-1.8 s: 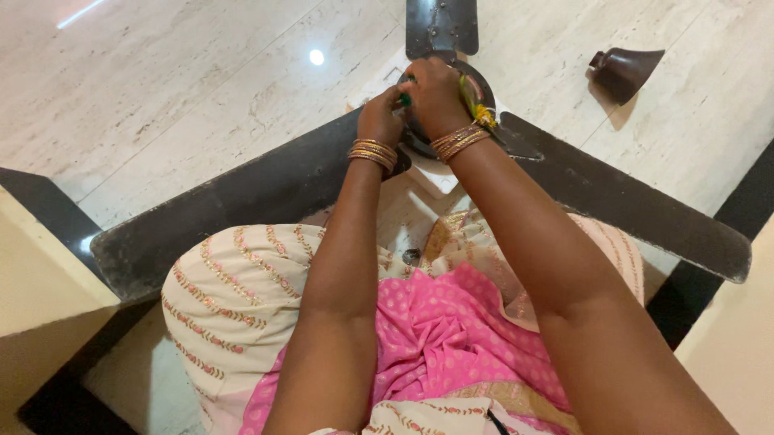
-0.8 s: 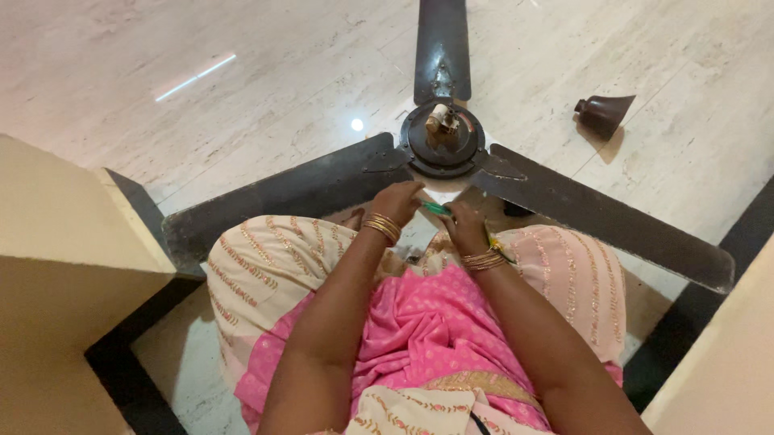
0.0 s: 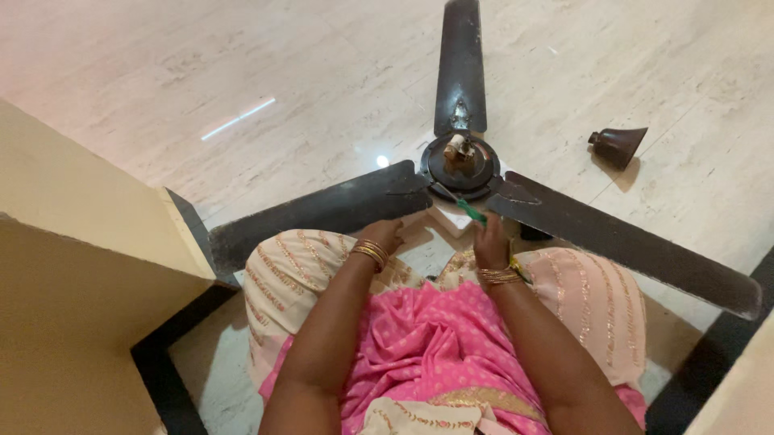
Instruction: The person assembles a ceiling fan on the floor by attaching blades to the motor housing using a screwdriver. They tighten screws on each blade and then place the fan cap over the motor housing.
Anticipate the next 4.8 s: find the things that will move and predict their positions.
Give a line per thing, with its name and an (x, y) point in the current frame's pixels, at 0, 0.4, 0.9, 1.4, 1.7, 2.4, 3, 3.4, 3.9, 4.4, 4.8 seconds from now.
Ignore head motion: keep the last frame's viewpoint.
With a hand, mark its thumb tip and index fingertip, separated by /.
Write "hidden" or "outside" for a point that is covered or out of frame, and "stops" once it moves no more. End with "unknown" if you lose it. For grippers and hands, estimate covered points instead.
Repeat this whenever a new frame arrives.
green-handled screwdriver: (464, 207) (474, 202) (451, 233) (445, 225) (436, 234) (433, 246) stops
left hand: (404, 239)/(401, 222) (409, 242)/(406, 227) (407, 248)/(407, 234) (411, 253)/(408, 239) (411, 253)/(409, 240) (421, 271)/(421, 248) (416, 287)/(423, 243) (418, 285)/(422, 240) (413, 280)/(419, 241) (417, 272)/(418, 243) (420, 280)/(421, 241)
right hand: (478, 222)/(483, 220) (483, 221)/(489, 220) (458, 247)/(461, 245) (454, 241)/(460, 236) (450, 248)/(454, 243) (450, 249)/(451, 240) (532, 177)/(530, 172) (610, 167)/(614, 162) (621, 156)/(628, 150) (606, 153)/(617, 146) (600, 156)/(608, 150)

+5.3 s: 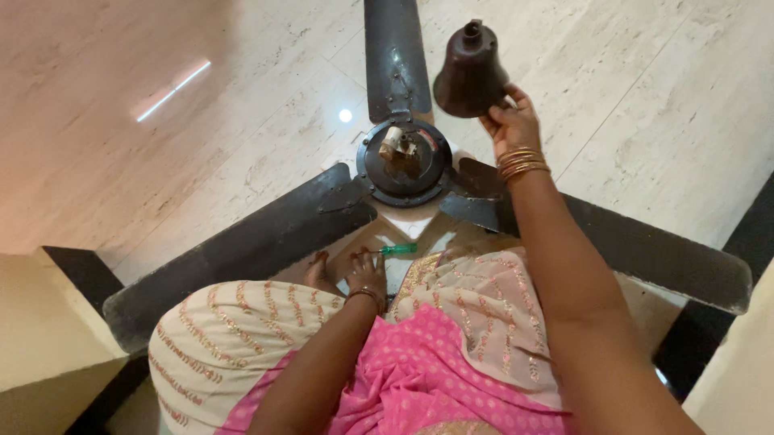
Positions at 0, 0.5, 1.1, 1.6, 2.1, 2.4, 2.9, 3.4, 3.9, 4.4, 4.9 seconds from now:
brown bell-shaped fan cap: (470, 73) (395, 159) stops
dark cleaning cloth: hidden hidden hidden (445, 243) (470, 206) (441, 197) (423, 195) (460, 201) (444, 207) (500, 228) (663, 210)
left hand: (384, 311)/(377, 253) (374, 271)/(370, 241) (335, 234)/(322, 198) (349, 228)/(338, 201) (350, 251)/(339, 222) (350, 257)/(340, 225) (351, 254)/(343, 221) (351, 253)/(343, 222) stops
right hand: (494, 110)/(507, 86) (427, 182)/(430, 167) (456, 243)/(466, 214) (444, 242)/(447, 236) (468, 220)/(472, 211) (435, 221)/(429, 202) (414, 232)/(416, 211) (476, 218)/(489, 206) (423, 237)/(435, 208) (506, 242)/(523, 224) (635, 228)/(664, 210)

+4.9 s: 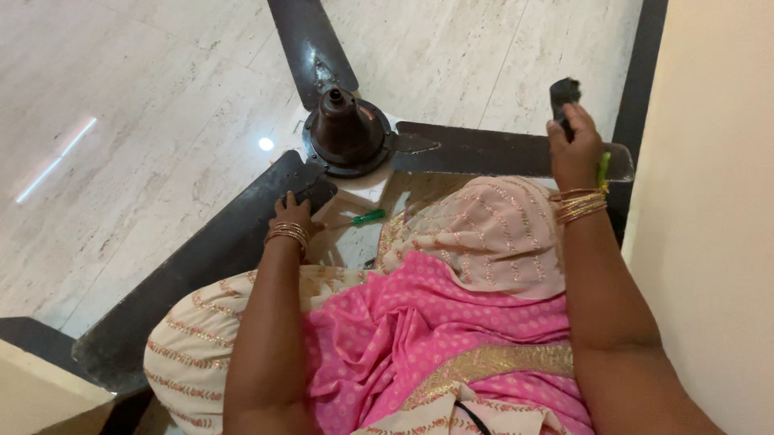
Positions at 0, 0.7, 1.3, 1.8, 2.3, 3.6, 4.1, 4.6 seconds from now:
dark cleaning cloth: (565, 103) (482, 138) (575, 143) (407, 136) (485, 137) (385, 133) (359, 153) (380, 138)
right hand: (550, 124)/(565, 107) (478, 159)/(480, 140) (553, 150)/(566, 132) (400, 160)/(398, 141) (479, 150)/(480, 150) (392, 146)/(381, 128) (367, 179)/(348, 171) (390, 156)/(379, 153)

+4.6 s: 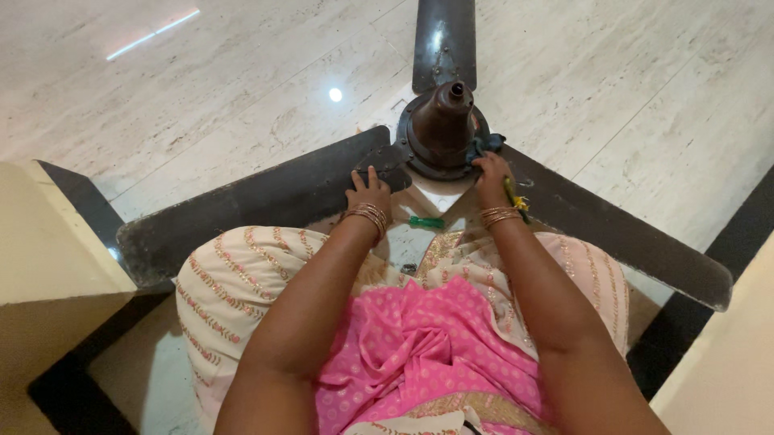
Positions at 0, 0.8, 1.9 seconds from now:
right hand: (485, 169)/(477, 161) (458, 177)/(448, 160) (494, 164)/(487, 154)

